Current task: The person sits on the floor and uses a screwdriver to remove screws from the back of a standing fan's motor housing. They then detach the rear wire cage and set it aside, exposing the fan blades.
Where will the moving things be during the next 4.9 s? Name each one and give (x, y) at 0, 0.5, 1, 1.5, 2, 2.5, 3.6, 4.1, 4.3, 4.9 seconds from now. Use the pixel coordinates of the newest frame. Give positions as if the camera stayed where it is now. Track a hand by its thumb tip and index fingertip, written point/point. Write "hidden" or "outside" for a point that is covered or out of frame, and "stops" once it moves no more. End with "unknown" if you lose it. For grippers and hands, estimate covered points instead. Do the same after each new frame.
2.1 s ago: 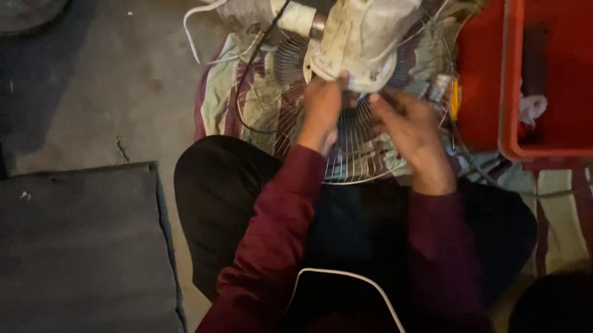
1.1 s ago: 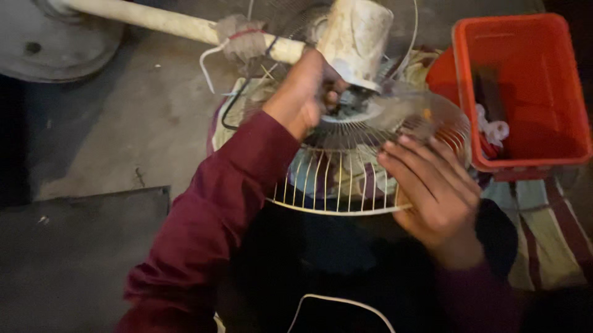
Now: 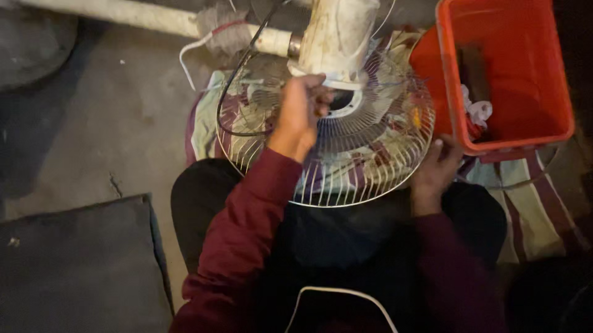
white pedestal fan with wire cage and blue blades: (332, 76) (325, 82) (324, 77) (322, 80) (321, 82) (327, 76) (324, 80) (323, 81) (325, 81) (325, 89)
yellow-handled screwdriver: (417, 120) (417, 120) (417, 120) (417, 120) (429, 113) (418, 158) (355, 117) (355, 120) (356, 124) (385, 121)
left hand: (317, 76)/(325, 77) (324, 83)/(330, 86) (322, 81)/(326, 85) (318, 85)/(321, 91) (309, 85)/(318, 85) (303, 72)/(318, 76) (290, 62)/(322, 73) (291, 64)/(321, 76) (299, 73)/(315, 72) (325, 98)/(325, 95)
right hand: (437, 143)/(442, 139) (409, 126)/(410, 123) (412, 124)/(411, 122) (399, 102)/(397, 100) (429, 126)/(429, 127) (448, 162)/(448, 143) (356, 103)/(358, 100) (359, 108)/(364, 106) (360, 115)/(365, 109) (405, 80)/(398, 80)

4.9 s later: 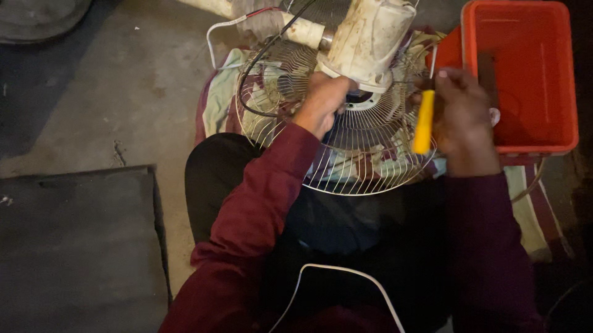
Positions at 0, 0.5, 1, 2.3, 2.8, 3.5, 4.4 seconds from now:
white pedestal fan with wire cage and blue blades: (355, 74) (356, 73) (359, 72) (386, 78) (388, 77) (379, 83) (384, 89)
yellow-handled screwdriver: (427, 104) (426, 119) (399, 79) (454, 78) (456, 94) (457, 104) (582, 28)
left hand: (354, 84)/(353, 80) (357, 82)/(357, 78) (355, 77)/(359, 70) (379, 64)/(387, 51) (375, 61)/(406, 38) (370, 66)/(396, 43) (373, 73)/(417, 54)
right hand: (439, 72)/(431, 72) (429, 87)/(429, 70) (381, 87)/(387, 71) (415, 95)/(425, 76) (446, 104)/(439, 93) (436, 108)/(447, 101) (578, 29)/(575, 1)

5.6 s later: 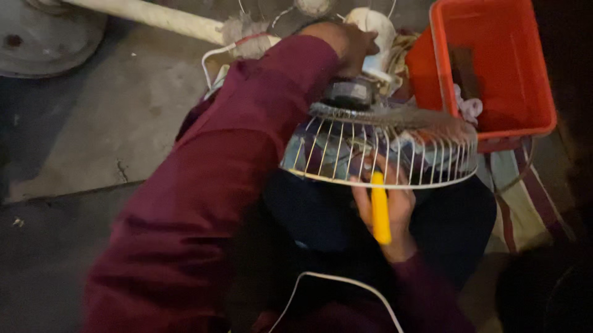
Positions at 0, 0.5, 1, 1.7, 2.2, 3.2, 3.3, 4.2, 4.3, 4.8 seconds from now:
white pedestal fan with wire cage and blue blades: (355, 93) (355, 100) (351, 61) (355, 57) (355, 58) (356, 59) (356, 59) (357, 59) (356, 60) (361, 58)
yellow-handled screwdriver: (379, 190) (390, 195) (372, 152) (391, 143) (383, 126) (376, 129) (375, 129) (396, 111) (407, 109) (399, 110)
left hand: (340, 66)/(376, 44) (369, 85)/(358, 80) (424, 99)/(413, 46) (419, 68)/(410, 23) unknown
right hand: (356, 180)/(371, 163) (383, 163)/(383, 151) (362, 127)/(370, 113) (382, 128)/(389, 106) (374, 113)/(386, 105) (372, 113)/(375, 104) (371, 111)/(374, 102) (389, 100)/(398, 88) (397, 107)/(411, 95) (394, 105)/(405, 92)

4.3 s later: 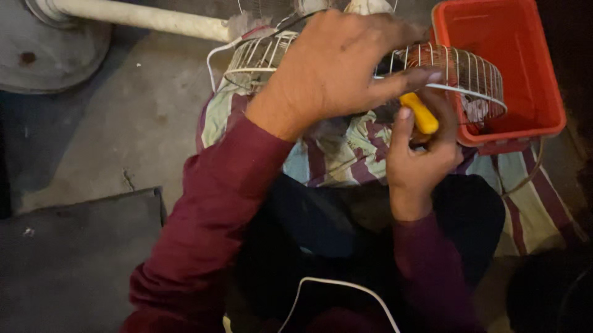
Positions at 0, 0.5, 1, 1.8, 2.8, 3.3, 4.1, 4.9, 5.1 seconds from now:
white pedestal fan with wire cage and blue blades: (357, 57) (361, 56) (364, 115) (365, 113) (361, 107) stops
yellow-handled screwdriver: (414, 106) (405, 108) (368, 172) (378, 156) (362, 177) (358, 173) (358, 172) (360, 167) (362, 163)
left hand: (433, 78)/(418, 32) (440, 70)/(425, 31) (363, 105)/(394, 67) (372, 94)/(377, 90) (374, 96)/(374, 97) (374, 94)/(375, 95) (370, 94)/(378, 92) (361, 95)/(369, 90) (364, 95)/(372, 89)
right hand: (403, 105)/(418, 91) (400, 102)/(411, 88) (379, 167)/(359, 167) (389, 150)/(373, 159) (366, 173)/(351, 180) (365, 169)/(350, 177) (365, 162)/(353, 171) (370, 157)/(355, 163) (373, 154)/(355, 161)

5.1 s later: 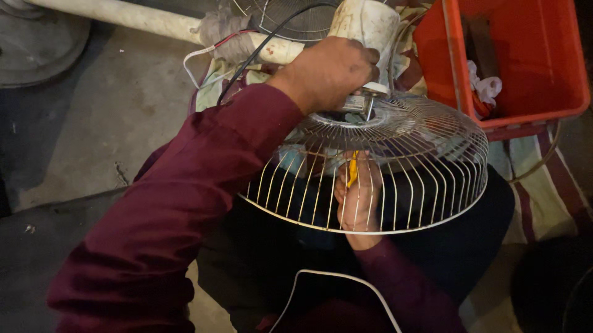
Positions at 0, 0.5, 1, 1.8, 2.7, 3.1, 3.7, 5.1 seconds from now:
white pedestal fan with wire cage and blue blades: (352, 100) (353, 99) (355, 95) (353, 97) (359, 95) (355, 94) (336, 77) (267, 14)
yellow-handled screwdriver: (354, 161) (353, 162) (358, 158) (359, 161) (364, 153) (361, 150) (365, 124) (395, 99)
left hand: (352, 88)/(361, 81) (362, 80)/(365, 80) (357, 76)/(374, 69) (355, 83)/(377, 73) (360, 79)/(380, 75) (355, 72)/(381, 72) (337, 61)/(347, 40) (306, 102)/(289, 59)
right hand: (365, 150)/(347, 158) (361, 151)/(354, 157) (357, 158)/(358, 149) (366, 157)/(355, 155) (363, 152)/(360, 151) (368, 147)/(360, 149) (368, 123)/(367, 134) (384, 102)/(385, 109)

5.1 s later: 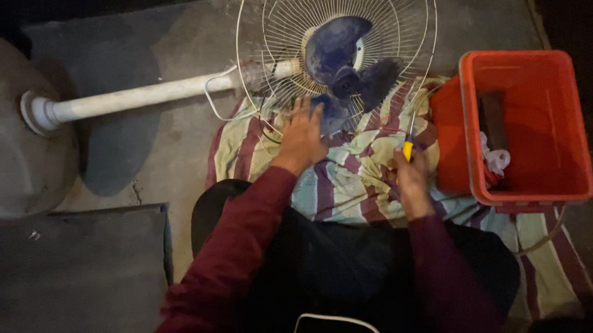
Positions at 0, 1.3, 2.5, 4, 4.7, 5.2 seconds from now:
yellow-handled screwdriver: (409, 146) (393, 172) (379, 134) (445, 152) (343, 156) (348, 143)
thin white plastic fan rim ring: (547, 236) (546, 254) (416, 87) (491, 163) (316, 68) (325, 54)
left hand: (330, 137)/(320, 99) (334, 200)/(336, 196) (361, 127)/(373, 123) (418, 74)/(432, 77) (255, 108)/(248, 103) (260, 96)/(253, 85)
right hand: (398, 148)/(399, 154) (387, 178)/(399, 174) (371, 138)/(386, 123) (460, 145)/(447, 128) (344, 163)/(344, 147) (350, 150)/(351, 136)

